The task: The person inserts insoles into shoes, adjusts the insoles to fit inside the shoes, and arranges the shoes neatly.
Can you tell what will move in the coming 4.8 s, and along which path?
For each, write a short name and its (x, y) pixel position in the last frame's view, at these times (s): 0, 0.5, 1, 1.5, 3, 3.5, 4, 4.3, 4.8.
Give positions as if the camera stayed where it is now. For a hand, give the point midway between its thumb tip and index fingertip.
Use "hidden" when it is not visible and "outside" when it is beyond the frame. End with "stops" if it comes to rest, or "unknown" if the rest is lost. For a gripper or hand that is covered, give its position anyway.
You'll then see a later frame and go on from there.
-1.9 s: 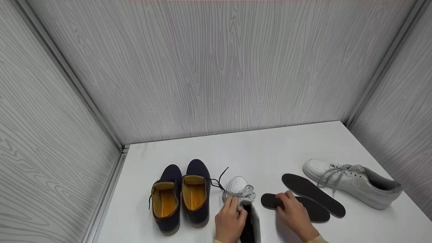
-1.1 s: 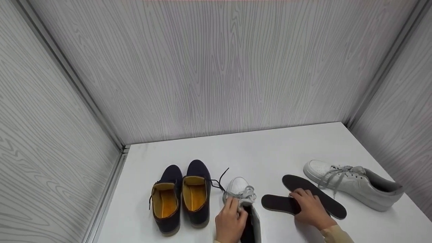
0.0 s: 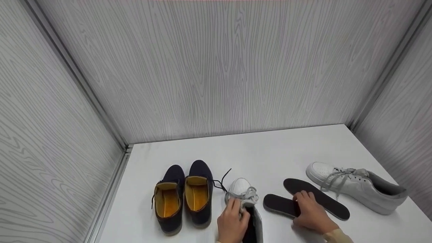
black insole: (295, 207) (296, 198) (294, 203) (283, 211) (273, 208) (271, 207) (270, 206) (268, 208) (260, 217)
left hand: (240, 204) (240, 203) (242, 202) (259, 213) unknown
right hand: (292, 207) (293, 197) (291, 200) (285, 206) (273, 190) (264, 194) (264, 194) (261, 196) (255, 210)

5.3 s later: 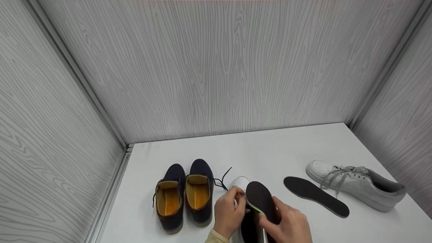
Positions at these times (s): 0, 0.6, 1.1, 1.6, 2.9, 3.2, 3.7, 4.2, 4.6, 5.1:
white sneaker with grey laces: (242, 202) (250, 207) (252, 206) stops
black insole: (266, 211) (269, 227) (258, 228) (249, 229) (249, 220) (249, 218) (250, 212) (249, 212) (249, 212) (247, 222)
left hand: (242, 192) (245, 199) stops
right hand: (264, 203) (268, 229) unknown

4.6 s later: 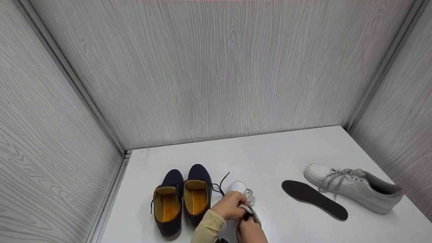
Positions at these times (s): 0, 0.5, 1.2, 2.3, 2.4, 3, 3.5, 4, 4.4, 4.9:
black insole: (247, 217) (245, 227) (246, 226) (246, 226) (246, 226) (245, 224) (246, 221) stops
right hand: (237, 223) (246, 240) (247, 242) (249, 241) (248, 240) (246, 240) (244, 239) (243, 239) (243, 239) (242, 235)

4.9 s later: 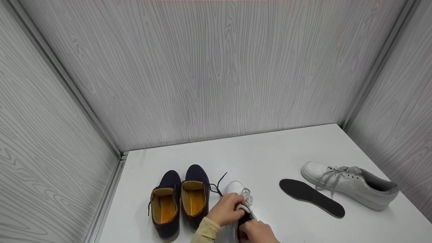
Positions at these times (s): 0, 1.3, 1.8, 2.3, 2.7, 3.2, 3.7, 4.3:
white sneaker with grey laces: (245, 209) (240, 211) (240, 211) (242, 201) (241, 193) (235, 187) stops
black insole: (245, 218) (245, 229) (244, 228) (246, 216) (244, 200) (239, 192) (236, 191) (235, 191)
left hand: (241, 205) (232, 230) (231, 228) (233, 210) (232, 196) (227, 189) (225, 186) (224, 188)
right hand: (240, 235) (253, 232) (255, 229) (254, 212) (253, 198) (246, 192) (243, 189) (241, 190)

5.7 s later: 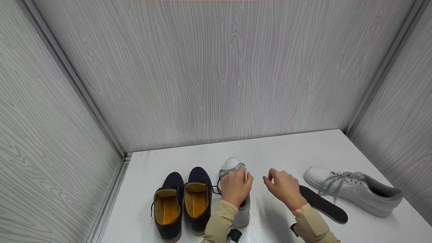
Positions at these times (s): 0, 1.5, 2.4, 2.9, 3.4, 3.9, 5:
white sneaker with grey laces: (353, 191) (354, 191) (355, 188) (356, 188) (353, 191) (339, 189) (306, 184)
left hand: (244, 173) (294, 194) (301, 201) (309, 198) (314, 199) (322, 196) (310, 187)
right hand: (265, 176) (370, 190) (363, 193) (364, 192) (361, 192) (349, 191) (312, 192)

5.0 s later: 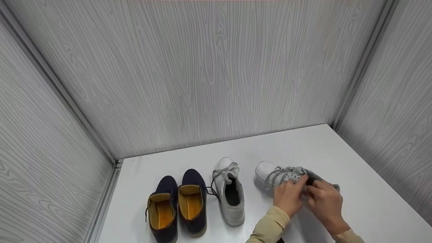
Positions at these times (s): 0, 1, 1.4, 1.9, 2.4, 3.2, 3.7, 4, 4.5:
white sneaker with grey laces: (296, 179) (292, 180) (294, 187) (285, 197) (274, 204) stops
left hand: (300, 181) (293, 184) (290, 188) (280, 198) (268, 209) (262, 211) (262, 208) (265, 196) (267, 198)
right hand: (302, 186) (294, 189) (311, 177) (296, 199) (284, 210) (279, 212) (275, 212) (269, 202) (269, 199)

